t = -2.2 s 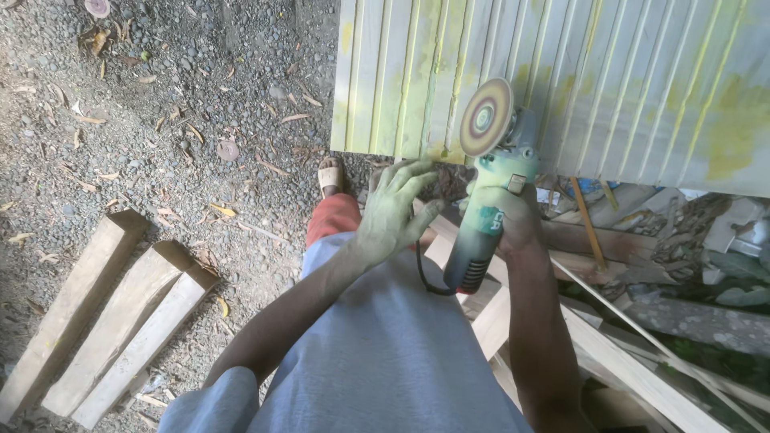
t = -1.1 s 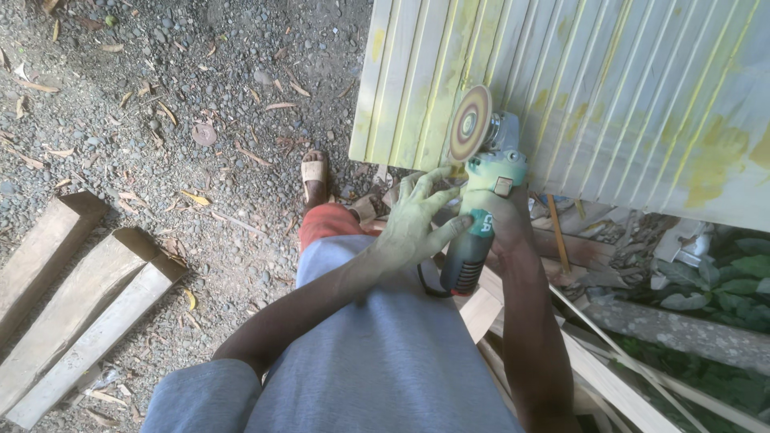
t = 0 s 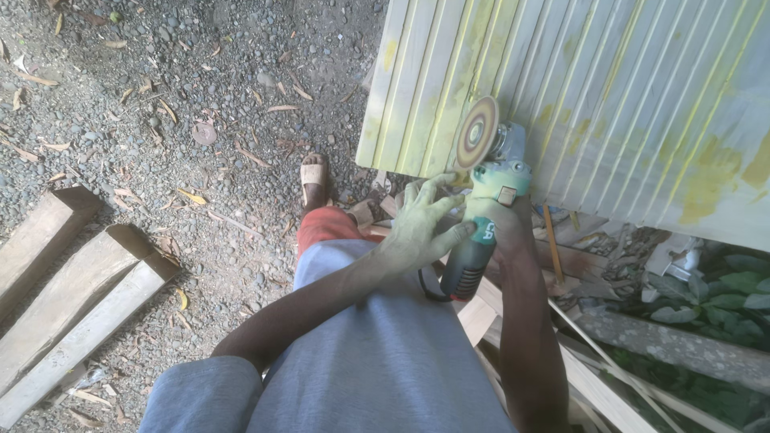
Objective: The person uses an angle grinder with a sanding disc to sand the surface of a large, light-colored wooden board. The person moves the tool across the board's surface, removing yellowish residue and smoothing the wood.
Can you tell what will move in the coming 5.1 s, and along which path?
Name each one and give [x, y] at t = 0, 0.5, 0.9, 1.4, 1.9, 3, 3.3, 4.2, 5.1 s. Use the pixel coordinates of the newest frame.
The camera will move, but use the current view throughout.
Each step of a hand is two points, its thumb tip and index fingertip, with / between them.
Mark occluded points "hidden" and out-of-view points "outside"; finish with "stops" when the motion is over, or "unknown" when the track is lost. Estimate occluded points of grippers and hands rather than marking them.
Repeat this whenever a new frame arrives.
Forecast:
green angle grinder with sanding disc: [491, 200] [489, 197] [489, 197] [490, 191] [493, 182] [496, 178] [494, 176] [496, 173] [492, 189]
right hand: [476, 204]/[477, 179] [475, 202]/[474, 180] [473, 201]/[475, 178] [476, 192]/[473, 180] [476, 182]/[476, 170] [480, 179]/[480, 166] [478, 179]/[479, 166] [480, 177]/[480, 167] [476, 192]/[474, 176]

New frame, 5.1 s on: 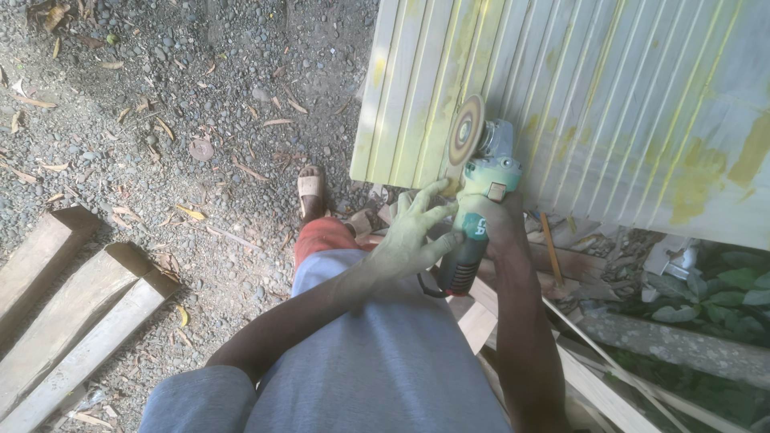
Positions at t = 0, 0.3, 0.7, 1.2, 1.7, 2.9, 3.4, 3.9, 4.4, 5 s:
green angle grinder with sanding disc: [484, 196] [481, 204] [479, 208] [478, 213] [477, 217] [478, 211] [478, 212] [487, 213] [500, 227] [542, 271]
left hand: [458, 240]/[457, 210] [452, 246]/[453, 221] [451, 250]/[451, 225] [453, 254]/[451, 232] [452, 261]/[450, 233] [454, 259]/[449, 226] [453, 258]/[448, 226] [454, 262]/[455, 224] [460, 287]/[464, 231] [446, 181]/[447, 124]
right hand: [469, 199]/[466, 184] [465, 207]/[466, 188] [463, 212]/[461, 194] [461, 218]/[462, 198] [460, 222]/[463, 200] [463, 216]/[467, 189] [461, 214]/[464, 192] [468, 218]/[470, 198] [484, 231]/[491, 212] [528, 272]/[537, 251]

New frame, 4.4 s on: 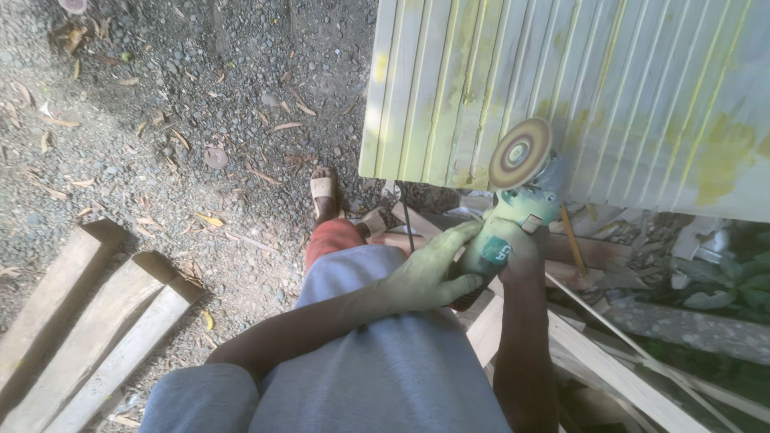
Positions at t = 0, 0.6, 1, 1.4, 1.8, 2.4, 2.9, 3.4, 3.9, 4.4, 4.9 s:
green angle grinder with sanding disc: [513, 219] [559, 262] [561, 274] [560, 271] [548, 255] [529, 243] [520, 236] [512, 238] [489, 241] [483, 243] [479, 241]
left hand: [474, 281]/[475, 224] [454, 175]/[452, 118] [437, 183]/[448, 133] [433, 234]/[446, 187] [446, 212]/[451, 158] [445, 233]/[448, 182] [439, 227]/[448, 182] [455, 261]/[452, 226] [469, 274]/[467, 229] [469, 274]/[471, 233] [467, 272]/[470, 234]
right hand: [496, 224]/[503, 204] [545, 264]/[553, 242] [553, 276]/[562, 256] [556, 269]/[561, 250] [533, 262]/[541, 236] [512, 250]/[521, 225] [503, 244]/[510, 217] [494, 248]/[500, 224] [474, 250]/[473, 233] [468, 252]/[466, 231] [466, 251]/[464, 232]

